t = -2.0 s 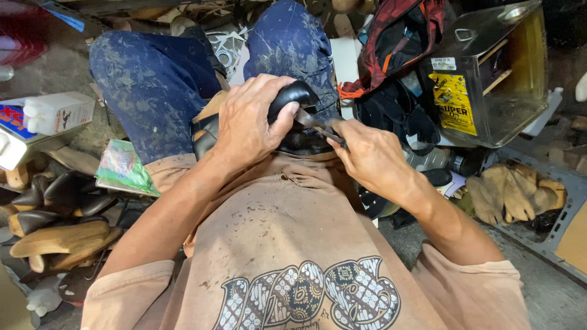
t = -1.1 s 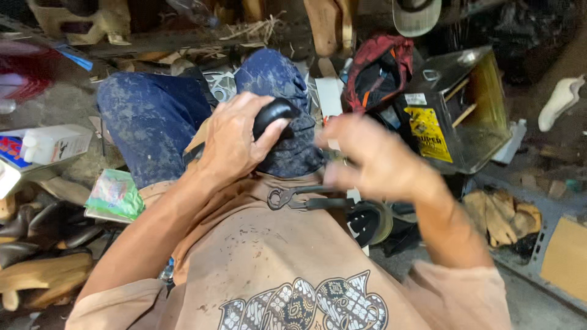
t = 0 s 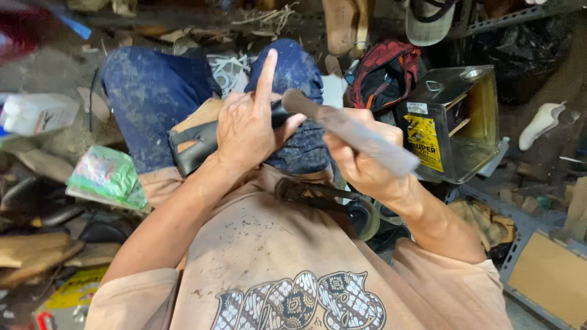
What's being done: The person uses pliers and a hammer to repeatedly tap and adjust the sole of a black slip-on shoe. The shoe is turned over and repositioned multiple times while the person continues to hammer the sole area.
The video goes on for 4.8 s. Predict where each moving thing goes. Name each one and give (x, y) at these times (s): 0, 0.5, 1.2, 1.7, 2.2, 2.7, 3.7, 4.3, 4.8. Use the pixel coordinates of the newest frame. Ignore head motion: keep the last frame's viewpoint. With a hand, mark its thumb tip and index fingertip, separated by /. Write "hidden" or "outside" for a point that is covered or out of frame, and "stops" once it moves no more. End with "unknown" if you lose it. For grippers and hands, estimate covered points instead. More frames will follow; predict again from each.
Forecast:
black leather shoe on wooden last: (225, 133) (225, 129) (259, 110) (242, 133) (243, 134) (247, 131) (219, 127) (221, 130) (260, 145)
hammer with wooden handle: (350, 133) (366, 105) (369, 107) (333, 107) (335, 130) (356, 107) (366, 132) (372, 109) (400, 108)
left hand: (302, 118)/(269, 57) (302, 115)/(273, 56) (293, 124)/(286, 84) (279, 117)/(273, 86) (282, 115)/(274, 87) (284, 118)/(276, 84) (297, 116)/(269, 91) (296, 124)/(273, 95) (256, 170)/(243, 148)
right hand: (327, 139)/(312, 120) (338, 120)/(335, 101) (353, 115)/(340, 119) (316, 119)/(321, 116) (321, 128)/(330, 130) (305, 113)/(310, 128) (345, 140)/(339, 152) (339, 125)/(341, 134) (382, 117)/(372, 126)

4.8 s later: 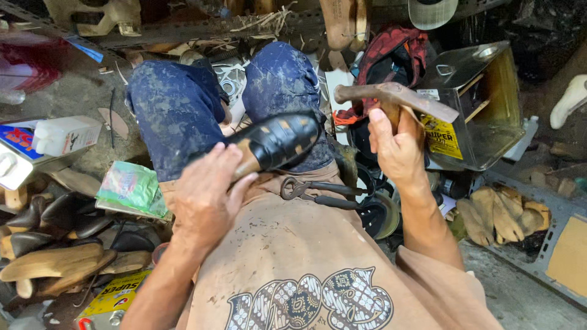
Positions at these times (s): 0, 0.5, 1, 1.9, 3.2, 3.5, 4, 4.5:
black leather shoe on wooden last: (257, 148) (233, 112) (231, 110) (227, 115) (229, 116) (198, 118) (222, 111) (228, 106)
hammer with wooden handle: (393, 99) (370, 95) (346, 85) (330, 137) hidden outside stops
left hand: (255, 174)/(241, 152) (241, 134)/(223, 117) (243, 135)/(226, 119) (243, 136)/(229, 120) (236, 143)/(219, 117) (161, 123)/(209, 84) (194, 110)/(229, 93) (197, 105)/(235, 90)
right hand: (376, 110)/(368, 121) (355, 107)/(345, 116) (331, 93)/(326, 102) (319, 142)/(315, 137) unknown

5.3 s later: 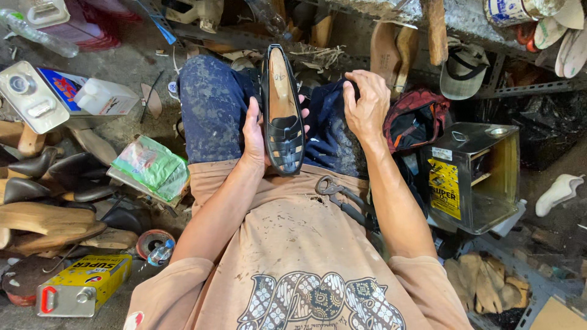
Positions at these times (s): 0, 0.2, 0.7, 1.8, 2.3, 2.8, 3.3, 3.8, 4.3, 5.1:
black leather shoe on wooden last: (283, 110) (282, 110) (288, 116) (310, 116) (299, 96) (303, 105) (324, 110) (338, 129) (305, 106) (321, 115)
metal pliers with black handles: (341, 197) (341, 197) (341, 197) (364, 168) (356, 165) (313, 155) (361, 153) (393, 184) (370, 160) (353, 153)
left hand: (253, 98)/(291, 94) (254, 99)/(293, 94) (258, 103)/(299, 96) (314, 100)/(299, 53) (307, 119)/(287, 76) (279, 129)/(284, 100) (311, 147)/(315, 109) (332, 164)/(351, 137) (312, 108)/(301, 60) (316, 96)/(333, 69)
right hand: (347, 82)/(345, 75) (347, 83)/(346, 76) (348, 83)/(347, 76) (349, 186)/(342, 186) (343, 178)/(338, 190) (318, 171)/(297, 149) (370, 170)/(347, 160) (433, 198)/(421, 194) (365, 185)/(363, 202) (349, 172)/(334, 178)

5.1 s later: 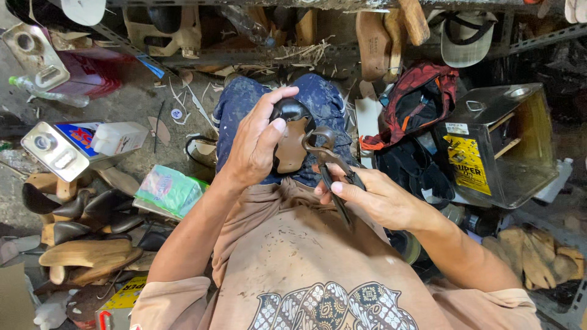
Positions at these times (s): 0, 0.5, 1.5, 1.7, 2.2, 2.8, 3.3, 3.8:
black leather shoe on wooden last: (291, 136) (320, 139) (321, 149) (314, 148) (276, 151) (270, 144) (276, 133) (304, 134)
metal pliers with black handles: (330, 167) (349, 188) (369, 191) (345, 181) (345, 162) (405, 67) (356, 175) (354, 177)
left hand: (279, 120)/(295, 87) (316, 149)/(330, 113) (331, 165)/(340, 129) (312, 158)/(318, 118) (279, 145)/(280, 117) (271, 146)/(275, 114) (293, 145)/(282, 103) (312, 151)/(318, 120)
right hand: (332, 184)/(321, 191) (352, 204)/(331, 196) (368, 205)/(351, 207) (342, 196)/(339, 207) (340, 176)/(339, 169) (413, 77)/(383, 60) (345, 193)/(342, 194) (361, 187)/(354, 157)

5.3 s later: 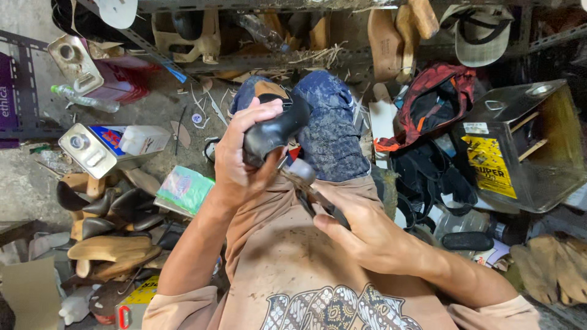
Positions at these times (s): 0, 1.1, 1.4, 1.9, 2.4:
black leather shoe on wooden last: (277, 124) (295, 125) (296, 131) (273, 115) (272, 111)
metal pliers with black handles: (310, 192) (327, 195) (338, 201) (313, 179) (307, 175)
left hand: (284, 142)/(273, 114) (299, 166)/(295, 128) (301, 167)/(303, 138) (282, 154)/(276, 113) (280, 140)/(268, 103)
right hand: (318, 219)/(306, 189) (337, 227)/(312, 202) (348, 229)/(340, 246) (321, 210)/(309, 185) (307, 188)/(307, 166)

